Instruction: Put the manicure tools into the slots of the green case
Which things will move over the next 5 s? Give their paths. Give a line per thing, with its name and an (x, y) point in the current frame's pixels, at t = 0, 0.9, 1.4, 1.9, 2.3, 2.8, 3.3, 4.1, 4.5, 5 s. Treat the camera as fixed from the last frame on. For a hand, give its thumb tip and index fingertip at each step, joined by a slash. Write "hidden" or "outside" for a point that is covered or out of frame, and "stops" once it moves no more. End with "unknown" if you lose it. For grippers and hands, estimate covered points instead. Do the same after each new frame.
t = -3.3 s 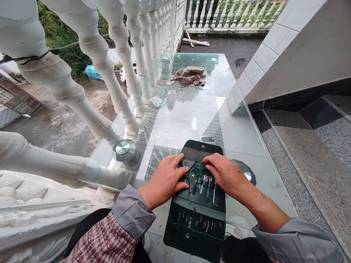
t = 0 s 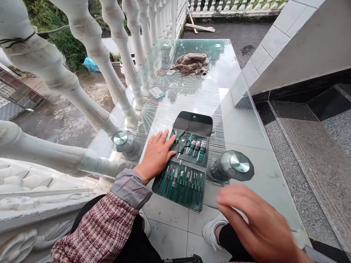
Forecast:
thin metal pick: (200, 188) (200, 188) (200, 188) (200, 188) (202, 189) (202, 186) (201, 182) (205, 176) (208, 171) (218, 162)
left hand: (173, 152)/(174, 137) (178, 202)/(178, 156) unknown

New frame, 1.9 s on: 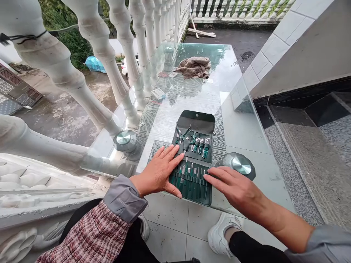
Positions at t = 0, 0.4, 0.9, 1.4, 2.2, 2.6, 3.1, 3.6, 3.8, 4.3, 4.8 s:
thin metal pick: (206, 186) (206, 189) (206, 187) (205, 183) (209, 176) (212, 171) (223, 163) hidden hidden hidden hidden
right hand: (219, 180)/(205, 178) (215, 173)/(212, 182) (213, 173)/(217, 180) (213, 166)/(214, 176) (215, 167)/(213, 171) (223, 160)/(221, 169) (232, 156)/(227, 163) (239, 153)/(231, 156) (230, 160)/(217, 160) (202, 167)/(202, 174) (204, 166)/(205, 173)

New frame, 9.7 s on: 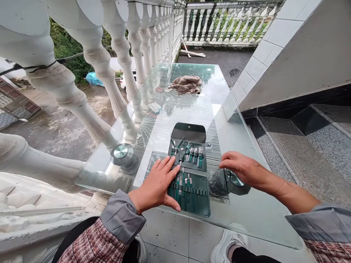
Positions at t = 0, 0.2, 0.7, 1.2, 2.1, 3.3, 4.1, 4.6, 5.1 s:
green-handled manicure blade: (188, 187) (188, 187) (188, 187) (196, 171) hidden hidden hidden hidden hidden
green-handled cuticle pusher: (191, 188) (191, 188) (191, 188) (191, 188) (189, 190) (220, 173) hidden hidden hidden
green-handled manicure pick: hidden hidden hidden hidden hidden (189, 188) (189, 187) (212, 168) hidden
right hand: (227, 164)/(220, 169) (215, 170)/(207, 171) (195, 179)/(193, 186) (198, 171)/(198, 178) (198, 182)/(197, 186) (228, 164)/(227, 168) (191, 175)/(193, 180) (210, 161)/(205, 165) (210, 168)/(203, 170)

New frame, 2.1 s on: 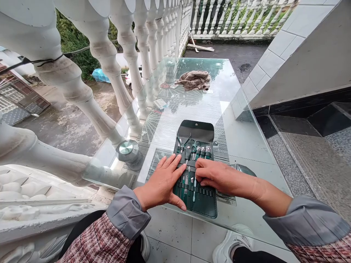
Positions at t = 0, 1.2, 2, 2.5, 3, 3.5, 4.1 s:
green-handled cuticle pusher: (195, 189) (229, 174) hidden hidden hidden hidden hidden
green-handled manicure pick: hidden (195, 187) (195, 186) (220, 168) hidden hidden hidden
green-handled slanted blade: hidden hidden (192, 188) (192, 188) (192, 188) (191, 185) (208, 168)
right hand: (204, 181)/(203, 185) (238, 164)/(236, 169) (198, 174)/(200, 179) (218, 160)/(213, 164) (218, 168)/(211, 169) (194, 177)/(193, 182) (212, 160)/(207, 166)

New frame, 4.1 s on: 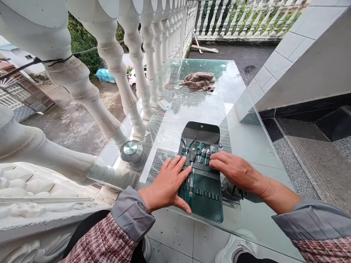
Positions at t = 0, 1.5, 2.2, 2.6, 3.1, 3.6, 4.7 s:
green manicure case: hidden (199, 171) (200, 170) (200, 170) (200, 171) (199, 171) (204, 181)
green-handled pedicure knife: hidden (191, 189) (191, 189) (191, 189) (194, 183) (194, 183) (199, 192)
right hand: (218, 163)/(213, 169) (203, 174)/(202, 177) (202, 170)/(200, 173) (198, 171)/(199, 173) (200, 164)/(198, 165) (201, 169)/(197, 173) (206, 178)/(201, 180)

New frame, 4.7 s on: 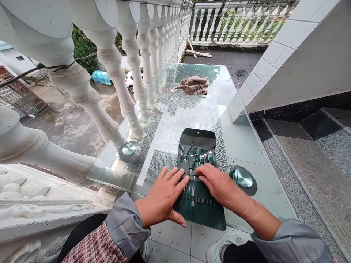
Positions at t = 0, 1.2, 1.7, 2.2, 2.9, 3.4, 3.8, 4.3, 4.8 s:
green manicure case: (199, 178) (198, 185) (199, 185) (199, 186) (206, 180) (206, 181) (206, 181) (207, 185) (207, 184)
green-handled pedicure knife: (195, 188) (199, 187) (237, 177) (251, 188) stops
green-handled flat chisel: hidden (195, 205) (195, 205) (196, 205) (201, 200) (200, 201) (199, 199) (203, 192) (205, 196)
left hand: (188, 231)/(189, 179) (197, 224)/(198, 231) (198, 224)/(197, 228) (200, 223)/(194, 231) (204, 226)/(207, 232) (199, 221)/(208, 237) (200, 217)/(206, 237) (201, 223)/(209, 245) (205, 223)/(205, 239)
right hand: (201, 175)/(196, 177) (199, 169)/(204, 175) (236, 164)/(239, 167) (198, 189)/(199, 193) (200, 185)/(206, 191) (200, 184)/(203, 189) (200, 182)/(204, 188) (206, 170)/(210, 177) (200, 184)/(206, 189)

